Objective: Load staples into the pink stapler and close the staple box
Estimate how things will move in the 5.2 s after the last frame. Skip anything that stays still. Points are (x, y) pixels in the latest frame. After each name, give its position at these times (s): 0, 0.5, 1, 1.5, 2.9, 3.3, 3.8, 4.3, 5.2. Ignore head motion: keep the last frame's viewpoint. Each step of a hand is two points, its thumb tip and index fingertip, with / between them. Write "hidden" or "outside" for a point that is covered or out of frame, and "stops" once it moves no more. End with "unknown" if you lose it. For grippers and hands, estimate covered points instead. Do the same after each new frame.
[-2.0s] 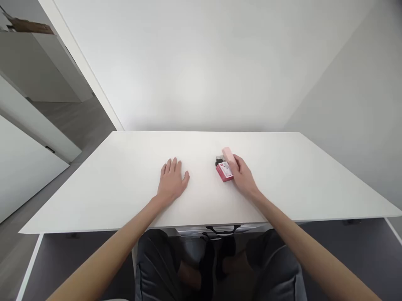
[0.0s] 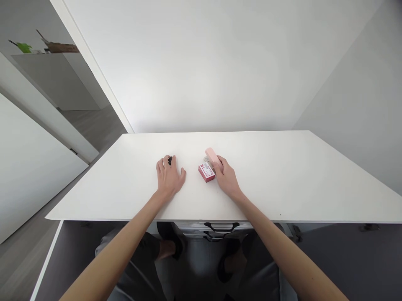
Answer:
black binder clips: (170, 160) (157, 154) (155, 156) stops
red and white staple box: (207, 170) (207, 170) (207, 170) (194, 165) (135, 172) (128, 177) (133, 178) stops
left hand: (182, 168)/(175, 157) (167, 162)/(164, 153) (197, 174)/(194, 159) (200, 173)/(189, 154) (147, 174)/(127, 162) (138, 177)/(117, 169) (141, 179)/(124, 170) (142, 179)/(126, 169) (194, 167)/(194, 161)

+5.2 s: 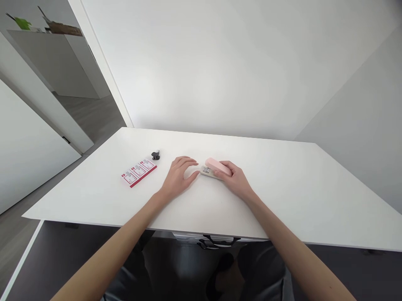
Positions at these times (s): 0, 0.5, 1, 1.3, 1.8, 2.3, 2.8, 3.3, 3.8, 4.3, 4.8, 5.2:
pink stapler: (217, 167) (215, 166) (214, 165) (213, 167) (212, 168) (213, 167) (214, 166) (216, 164) (211, 165) (174, 148) (169, 151) (169, 151)
small strip of metal staples: hidden hidden hidden hidden hidden hidden (205, 166) (192, 158) (189, 156) (186, 155) (197, 158) (205, 161)
left hand: (199, 171)/(199, 165) (209, 170)/(207, 170) (210, 174)/(207, 173) (213, 182)/(209, 178) (213, 180)/(210, 179) (212, 178)/(208, 178) (204, 165)/(202, 165) (192, 156)/(187, 156) (189, 155)/(184, 156) (184, 152)/(180, 154) (197, 163)/(192, 161) (204, 168)/(196, 152)
right hand: (216, 171)/(215, 166) (215, 170)/(213, 166) (216, 167)/(214, 164) (215, 169)/(210, 165) (214, 170)/(208, 165) (214, 169)/(210, 167) (217, 167)/(214, 163) (217, 167)/(216, 166) (212, 169)/(213, 167) (181, 156)/(181, 146) (196, 159)/(195, 166) (206, 158)/(206, 163)

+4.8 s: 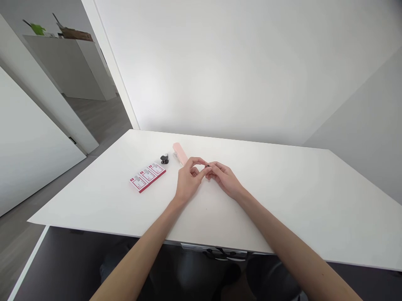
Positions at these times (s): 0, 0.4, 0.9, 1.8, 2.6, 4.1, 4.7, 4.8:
red and white staple box: (156, 170) (156, 170) (156, 170) (202, 202) (225, 207) (229, 212) stops
small strip of metal staples: (210, 163) (218, 166) (229, 162) hidden (251, 217) hidden hidden hidden
left hand: (211, 168)/(205, 166) (217, 174)/(208, 156) (197, 173)/(198, 163) (211, 207)/(205, 186) (235, 217)/(228, 203) (213, 201)/(214, 191) stops
right hand: (211, 164)/(207, 171) (220, 163)/(218, 168) (232, 160)/(228, 164) (249, 201)/(247, 206) (253, 210)/(247, 211) (225, 203)/(218, 201) (223, 218)/(216, 203) (225, 218)/(217, 206)

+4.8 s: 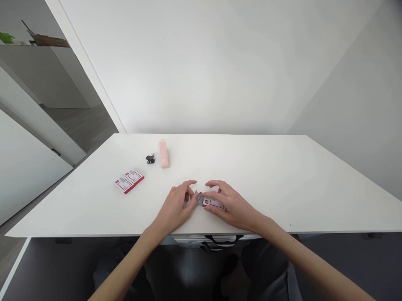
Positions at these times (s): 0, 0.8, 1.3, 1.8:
red and white staple box: (213, 202) (214, 203) (214, 203) (184, 188)
left hand: (198, 194)/(198, 185) (202, 197)/(203, 186) (211, 210)/(209, 191) (181, 194)/(176, 186)
right hand: (208, 208)/(201, 198) (221, 210)/(217, 198) (221, 210)/(216, 198) (225, 208)/(221, 193)

